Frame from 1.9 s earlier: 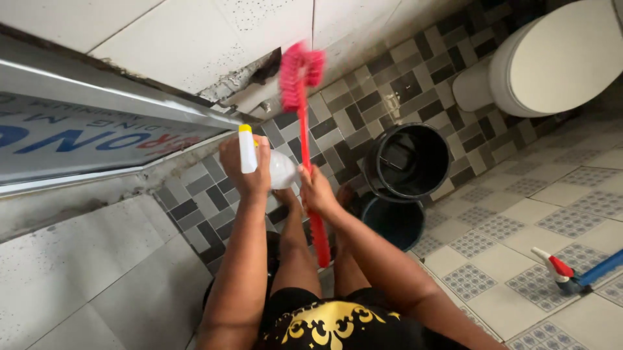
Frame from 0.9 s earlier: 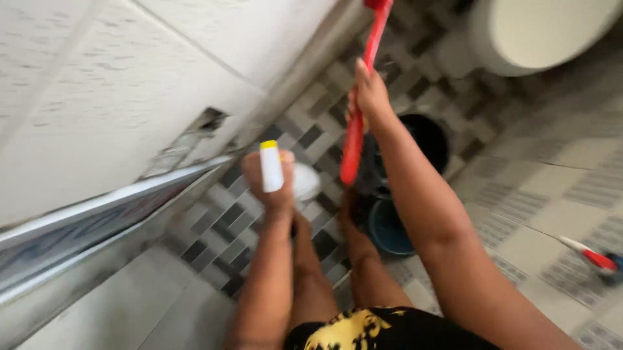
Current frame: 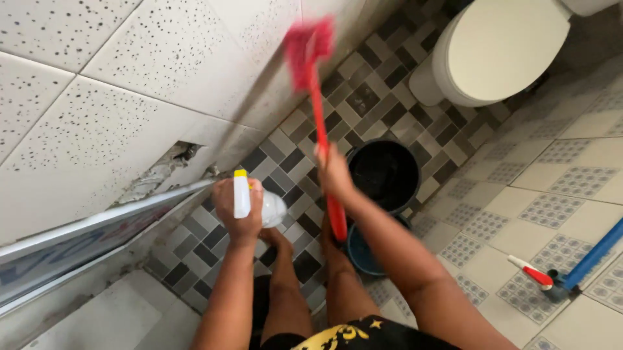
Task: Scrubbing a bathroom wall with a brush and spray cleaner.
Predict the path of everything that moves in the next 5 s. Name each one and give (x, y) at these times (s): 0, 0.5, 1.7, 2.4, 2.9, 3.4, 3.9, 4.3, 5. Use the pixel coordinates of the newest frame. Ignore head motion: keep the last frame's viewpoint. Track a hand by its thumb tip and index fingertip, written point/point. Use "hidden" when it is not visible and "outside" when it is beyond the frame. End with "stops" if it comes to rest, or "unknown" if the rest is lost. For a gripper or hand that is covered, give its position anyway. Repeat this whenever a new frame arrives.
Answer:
clear spray bottle with yellow nozzle: (262, 204) (253, 218) (209, 226) (190, 186) (183, 183) (180, 180) (180, 183) (197, 184) (191, 178)
red long-handled scrub brush: (320, 131) (384, 166) (292, 216) (260, 124) (262, 115) (245, 121) (252, 118) (293, 141) (251, 111)
left hand: (258, 184)/(255, 185) (254, 188)/(246, 191) (213, 187)/(200, 200) (189, 160)/(181, 167) (188, 159)/(179, 166) (184, 159)/(175, 163) (185, 159)/(176, 170) (200, 154)/(191, 170) (194, 155)/(183, 162)
right hand: (318, 147)/(319, 151) (380, 164)/(376, 181) (291, 219)/(289, 230) (264, 132)/(279, 124) (258, 120)/(273, 113) (241, 123)/(258, 116) (243, 125)/(257, 118) (295, 147)/(311, 146) (249, 117)/(261, 111)

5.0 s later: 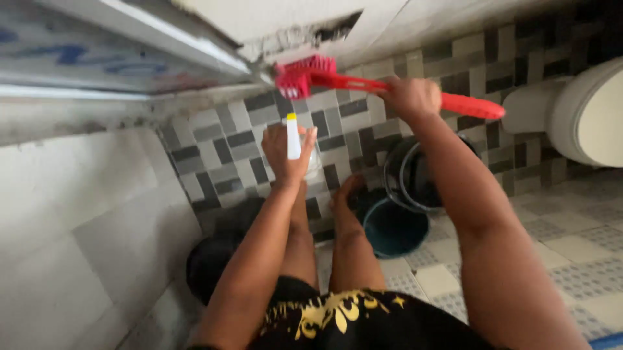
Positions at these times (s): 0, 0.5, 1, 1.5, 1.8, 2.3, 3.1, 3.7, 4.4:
clear spray bottle with yellow nozzle: (304, 156) (307, 163) (312, 161) (328, 168) (337, 153) (332, 167) (272, 182) (249, 182) (254, 187)
red long-handled scrub brush: (385, 88) (411, 100) (425, 105) (406, 170) (401, 181) (394, 180) (322, 182) (320, 151) (321, 174)
left hand: (317, 131)/(302, 133) (320, 142)/(308, 143) (327, 141)/(315, 141) (352, 142)/(335, 140) (366, 124)/(343, 129) (350, 140)/(332, 143) (293, 169)/(275, 164) (266, 170)/(247, 168) (257, 171)/(243, 171)
right hand: (380, 95)/(394, 92) (404, 105)/(427, 104) (409, 109)/(430, 110) (408, 174)/(395, 191) (407, 185)/(388, 199) (382, 183)/(379, 191) (330, 163)/(313, 177) (329, 117)/(325, 134) (321, 150)/(319, 163)

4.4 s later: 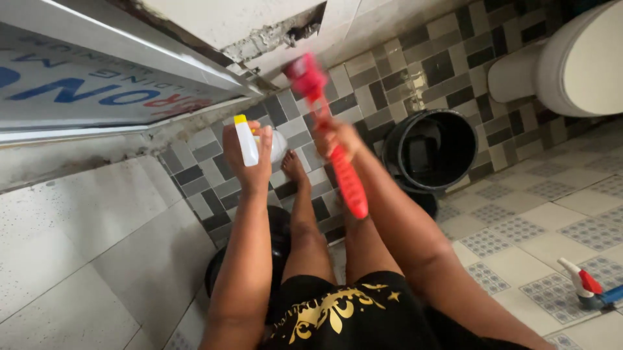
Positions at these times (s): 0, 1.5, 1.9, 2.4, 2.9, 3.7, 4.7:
clear spray bottle with yellow nozzle: (267, 145) (268, 153) (247, 162) (251, 156) (258, 153) (271, 145) (413, 66)
red long-handled scrub brush: (329, 134) (343, 137) (297, 134) (312, 135) (321, 159) (339, 158) (451, 154)
left hand: (269, 128)/(255, 128) (273, 137)/(261, 136) (248, 148)/(238, 148) (256, 145)/(246, 143) (261, 137)/(250, 135) (277, 130)/(267, 129) (444, 29)/(419, 38)
right hand: (328, 110)/(326, 123) (336, 120)/(331, 135) (286, 115)/(284, 129) (298, 113)/(306, 131) (309, 129)/(303, 142) (338, 129)/(337, 147) (448, 142)/(442, 151)

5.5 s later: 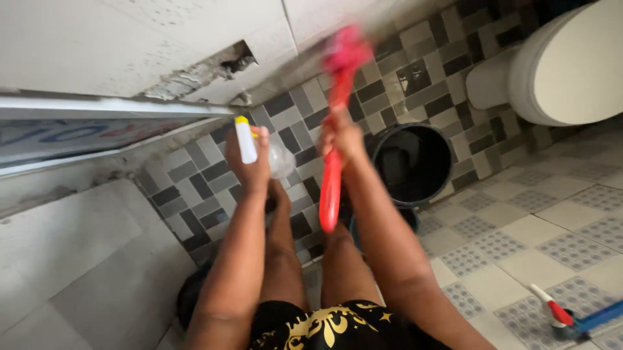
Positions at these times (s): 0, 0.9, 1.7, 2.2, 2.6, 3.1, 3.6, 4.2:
clear spray bottle with yellow nozzle: (270, 156) (267, 164) (260, 168) (263, 165) (279, 175) (371, 142) (357, 139) (360, 137)
red long-handled scrub brush: (336, 128) (341, 113) (347, 98) (338, 93) (393, 174) (423, 191) (418, 173) (403, 154)
left hand: (266, 130)/(258, 135) (274, 146)/(257, 145) (261, 150)/(250, 151) (264, 148)/(253, 150) (290, 153)/(274, 152) (405, 100)/(379, 109) (376, 103)/(358, 110) (386, 110)/(369, 111)
right hand: (340, 109)/(330, 127) (329, 108)/(326, 121) (337, 94)/(332, 108) (326, 94)/(326, 112) (379, 171)/(379, 180) (412, 187)/(410, 196) (407, 171)/(406, 183) (392, 157)/(395, 167)

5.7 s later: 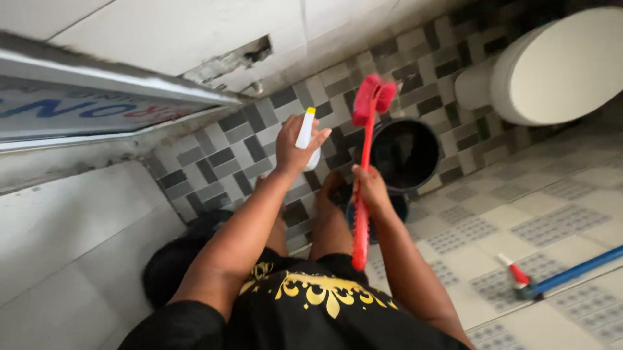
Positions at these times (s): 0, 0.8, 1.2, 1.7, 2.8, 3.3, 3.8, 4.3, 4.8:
clear spray bottle with yellow nozzle: (308, 146) (289, 166) (315, 177) (320, 155) (283, 166) (279, 171) (276, 165) (285, 165) (277, 169)
red long-handled scrub brush: (365, 170) (365, 151) (359, 148) (359, 149) (336, 131) (314, 140) (308, 137) (315, 144) (315, 131)
left hand: (329, 132)/(315, 125) (303, 162)/(295, 153) (326, 171)/(318, 160) (334, 142)/(321, 141) (285, 155)/(280, 153) (280, 158)/(276, 156) (276, 152)/(272, 150) (287, 151)/(283, 148) (280, 156)/(275, 154)
right hand: (356, 166)/(358, 176) (359, 148)/(357, 155) (362, 146)/(350, 147) (360, 145)/(349, 147) (331, 145)/(327, 147) (318, 141)/(308, 157) (310, 144)/(303, 157) (315, 152)/(305, 162) (314, 146)/(306, 153)

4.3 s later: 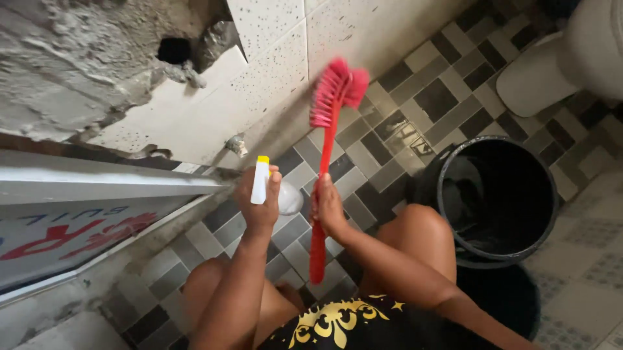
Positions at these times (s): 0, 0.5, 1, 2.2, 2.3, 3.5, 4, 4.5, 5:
clear spray bottle with yellow nozzle: (279, 192) (271, 202) (285, 203) (288, 193) (287, 195) (288, 200) (282, 206) (278, 210) (274, 215)
red long-handled scrub brush: (324, 167) (322, 151) (340, 146) (335, 127) (360, 110) (344, 119) (347, 108) (359, 122) (353, 134)
left hand: (279, 171)/(275, 170) (272, 182)/(267, 182) (285, 183)/(280, 182) (293, 175)/(286, 173) (293, 178)/(286, 176) (297, 185)/(290, 183) (292, 191)/(285, 188) (289, 194)/(282, 192) (288, 197)/(276, 197)
right hand: (327, 177)/(315, 194) (323, 169)/(315, 182) (343, 138)/(333, 154) (330, 147)/(324, 159) (349, 135)/(341, 145) (334, 141)/(326, 145) (337, 131)/(330, 140) (364, 116)/(348, 134) (359, 121)/(345, 141)

